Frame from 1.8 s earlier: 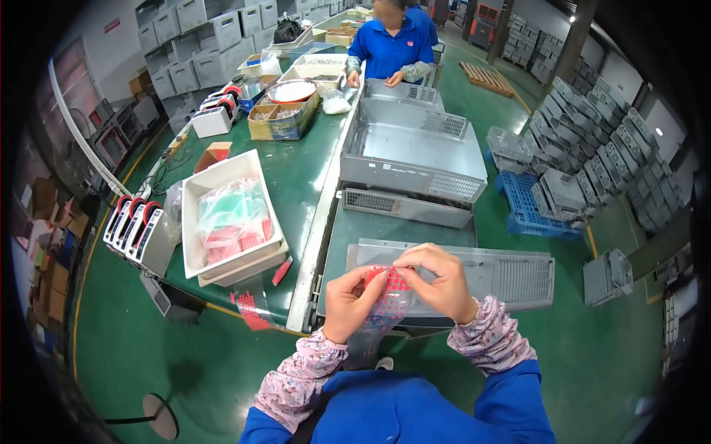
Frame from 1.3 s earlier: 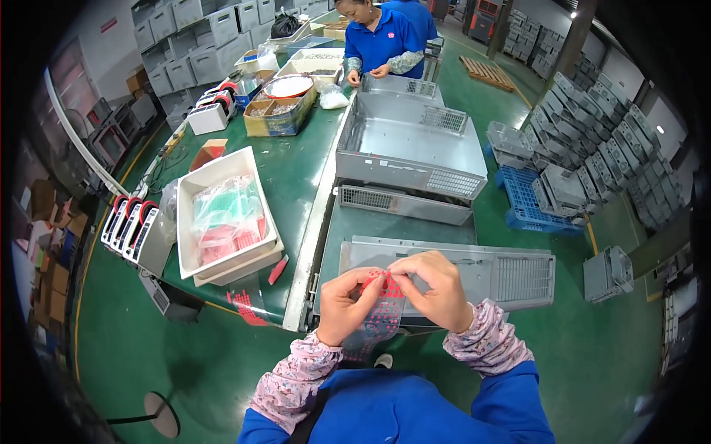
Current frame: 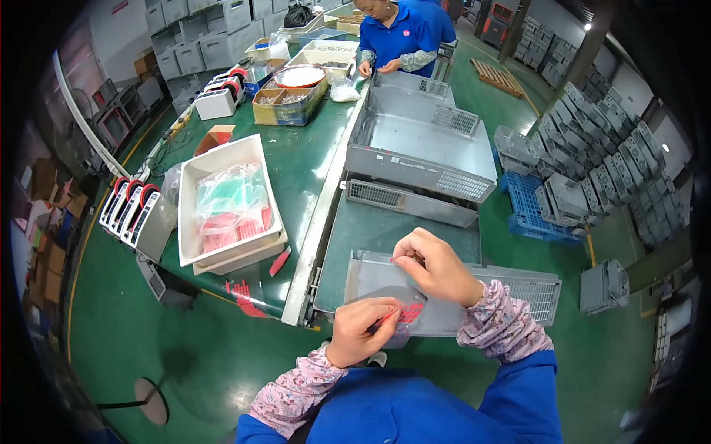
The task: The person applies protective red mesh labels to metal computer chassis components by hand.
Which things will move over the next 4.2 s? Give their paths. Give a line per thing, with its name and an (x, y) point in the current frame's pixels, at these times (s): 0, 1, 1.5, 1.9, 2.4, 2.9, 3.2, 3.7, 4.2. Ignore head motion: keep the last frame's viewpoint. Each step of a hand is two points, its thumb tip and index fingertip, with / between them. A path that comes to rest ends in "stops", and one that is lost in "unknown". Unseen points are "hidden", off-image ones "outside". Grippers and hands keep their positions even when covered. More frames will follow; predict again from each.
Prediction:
clear sheet of red dot stickers: (402, 316) (404, 316) (404, 316) (407, 316) (405, 313) (392, 299) (392, 297) stops
small red dot sticker: (392, 261) (390, 260) (392, 259) (391, 261) (392, 249) (392, 237) stops
left hand: (395, 313)/(393, 311) (397, 315)/(397, 312) (397, 315)/(397, 311) (397, 315)/(396, 312) (394, 312)/(393, 309) (382, 286)/(383, 278) (389, 286)/(389, 275) (387, 278)/(388, 271) (388, 276)/(387, 272)
right hand: (401, 263)/(402, 257) (400, 262)/(402, 259) (406, 259)/(403, 250) (397, 259)/(396, 260) (394, 260)/(395, 262) (411, 280)/(405, 267) (408, 283)/(405, 272) (409, 278)/(406, 268) (406, 274)/(409, 268)

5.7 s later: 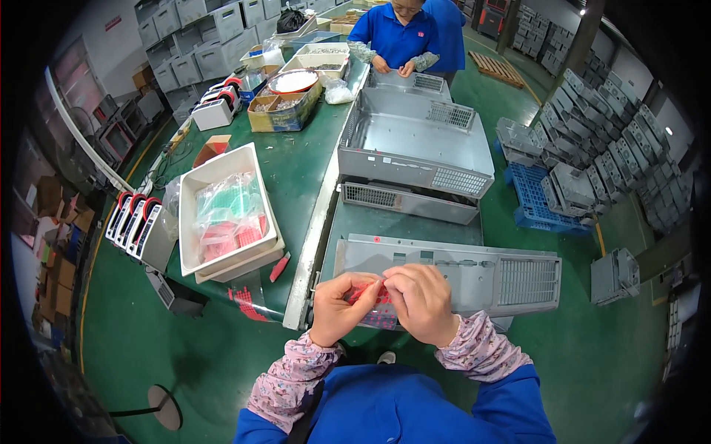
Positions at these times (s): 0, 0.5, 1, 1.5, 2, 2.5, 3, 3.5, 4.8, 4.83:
right hand: (394, 286)/(393, 281) (405, 291)/(403, 285) (393, 292)/(393, 282) (393, 296)/(388, 286) (393, 297)/(388, 289) (396, 301)/(390, 289) (393, 295)/(392, 288) stops

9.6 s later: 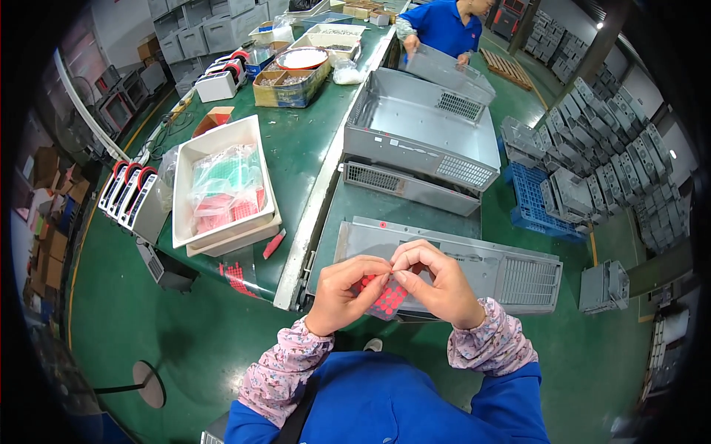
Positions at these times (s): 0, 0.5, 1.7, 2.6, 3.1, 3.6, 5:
right hand: (401, 278)/(397, 271) (401, 282)/(398, 277) (435, 261)/(433, 257) (425, 255)/(427, 251) (424, 254)/(426, 251) (424, 253)/(426, 250) (416, 227)/(418, 233)

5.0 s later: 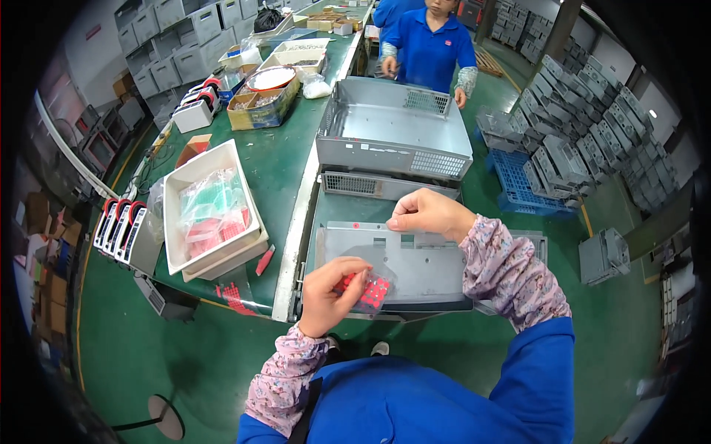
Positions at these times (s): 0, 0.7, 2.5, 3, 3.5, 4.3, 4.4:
clear sheet of red dot stickers: (372, 292) (364, 255) (299, 290) (287, 354) (301, 359) (325, 370) (325, 369)
gray metal computer chassis: (429, 266) (419, 247) (408, 276) stops
left hand: (362, 274)/(366, 267) (356, 227)/(361, 224) (278, 293)/(283, 287) (272, 335)/(273, 340) (280, 337)/(281, 337) (319, 352)/(322, 349) (315, 350)/(318, 345)
right hand: (392, 223)/(396, 229) (388, 195)/(403, 205) (444, 210)/(439, 213) (313, 325)/(306, 320) (282, 331)/(282, 330) (284, 319)/(281, 325) (289, 318)/(286, 323)

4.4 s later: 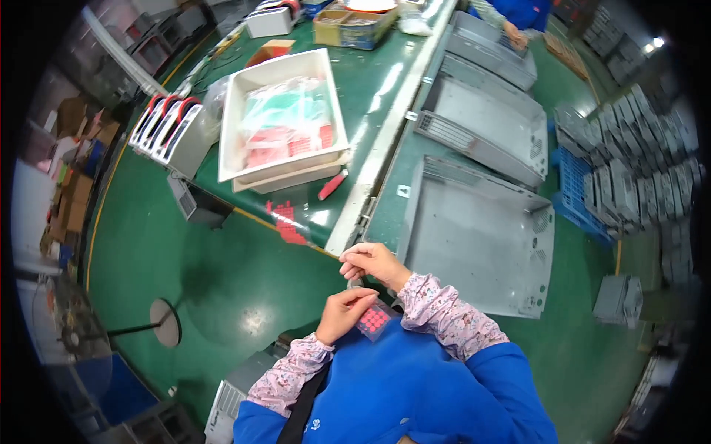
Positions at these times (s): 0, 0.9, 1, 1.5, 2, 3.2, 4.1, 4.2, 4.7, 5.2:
clear sheet of red dot stickers: (374, 320) (411, 330) (415, 329) (467, 343) (528, 250) (546, 245) (540, 258) (539, 259) (542, 255) (542, 251)
gray metal computer chassis: (475, 241) (473, 248) (477, 246) (502, 249) (515, 223) stops
left hand: (370, 297)/(373, 292) (415, 335)/(412, 332) (422, 340)/(420, 337) (465, 332)/(465, 329) (524, 242)/(525, 236) (556, 226)/(554, 225) (552, 229)/(548, 230) (552, 230)/(549, 231) (551, 235)/(549, 237) (552, 236)/(550, 237)
right hand: (349, 255)/(342, 259) (457, 314)/(472, 311) (460, 310)/(476, 313) (524, 225)/(536, 237) (558, 197)/(557, 198) (569, 238)/(573, 228) (563, 238)/(573, 233) (562, 237)/(573, 233) (556, 252)/(568, 239) (557, 255)/(567, 245)

